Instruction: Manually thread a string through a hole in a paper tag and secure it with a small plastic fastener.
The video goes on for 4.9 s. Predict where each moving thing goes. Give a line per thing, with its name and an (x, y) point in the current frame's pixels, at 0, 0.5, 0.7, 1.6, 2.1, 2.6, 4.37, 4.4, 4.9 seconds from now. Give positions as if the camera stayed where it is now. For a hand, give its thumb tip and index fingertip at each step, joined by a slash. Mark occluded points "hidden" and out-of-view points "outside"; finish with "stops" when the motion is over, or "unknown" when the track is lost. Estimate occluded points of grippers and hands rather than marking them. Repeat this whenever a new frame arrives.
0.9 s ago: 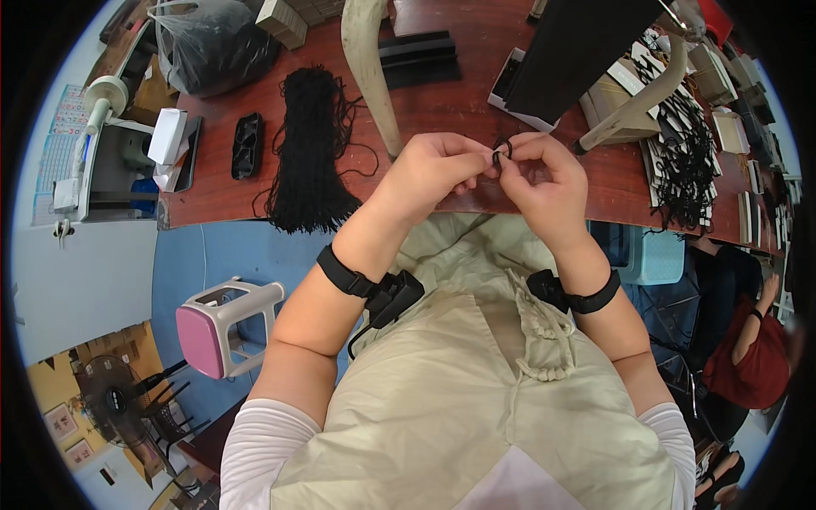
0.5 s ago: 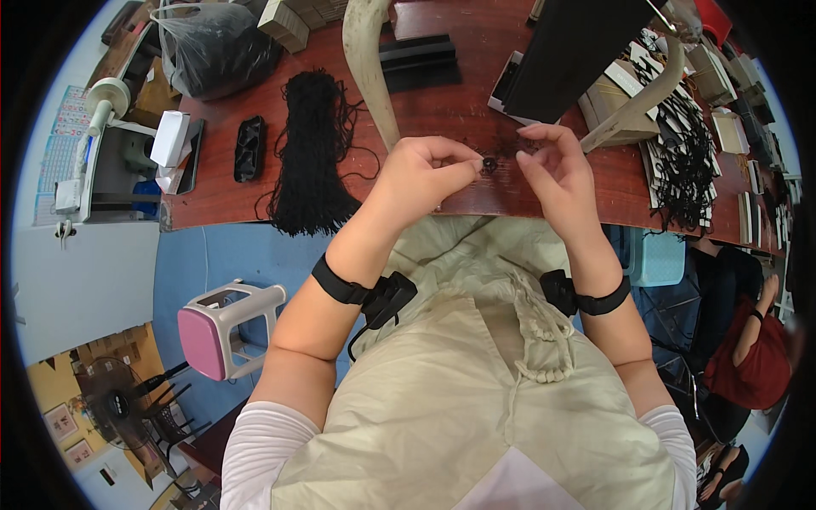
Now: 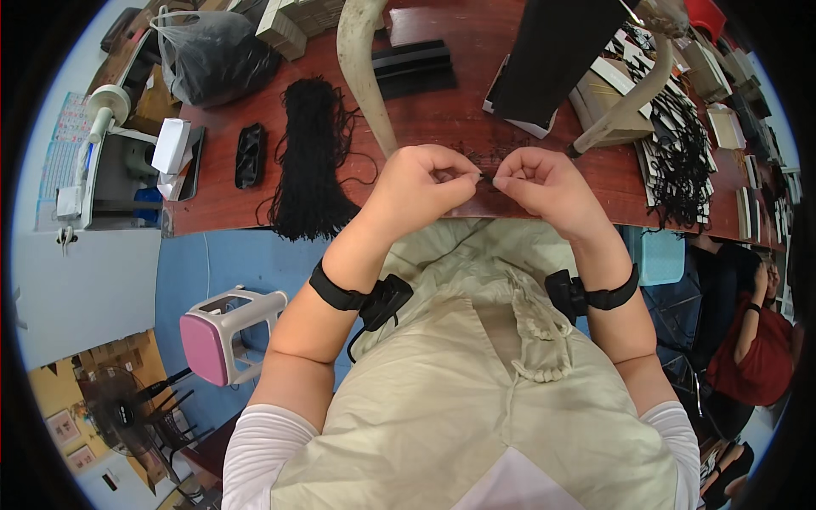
black string loop: (486, 178) (495, 182) (485, 182) (529, 183) (466, 195) (470, 197) (486, 141) (488, 141) (499, 141)
grey-beige paper tag: hidden hidden hidden hidden hidden (588, 112) (601, 99) (601, 101) (625, 98)
left hand: (471, 181)/(473, 177) (477, 185)/(479, 184) (475, 181)/(474, 183) (467, 191)/(464, 198) (455, 204)/(453, 197) (448, 236)/(501, 155) (403, 246)/(495, 162) (404, 246)/(495, 164) (404, 238)/(504, 168)
right hand: (501, 183)/(500, 181) (503, 185)/(498, 183) (503, 183)/(500, 181) (617, 178)/(619, 171) (629, 98)/(642, 89) (608, 156)/(671, 105) (613, 142)/(654, 118) (617, 149)/(656, 120) (650, 146)/(685, 130)

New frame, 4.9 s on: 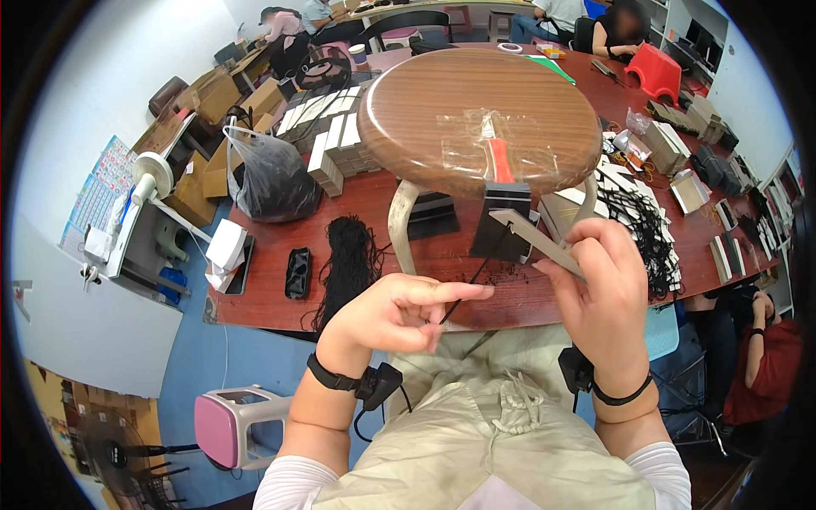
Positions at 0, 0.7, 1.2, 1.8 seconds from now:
black string loop: (476, 275) (482, 284) (486, 283) (495, 291)
grey-beige paper tag: (537, 240) (505, 304) (477, 311) (462, 306)
black paper tag: hidden (487, 291) (479, 303) (466, 306)
left hand: (424, 335)/(478, 291) (422, 345)/(468, 305) (431, 343)/(477, 318) (446, 307)/(449, 301)
right hand: (558, 260)/(572, 246) (534, 290)/(513, 272) (510, 254)/(506, 255) (540, 290)/(511, 267)

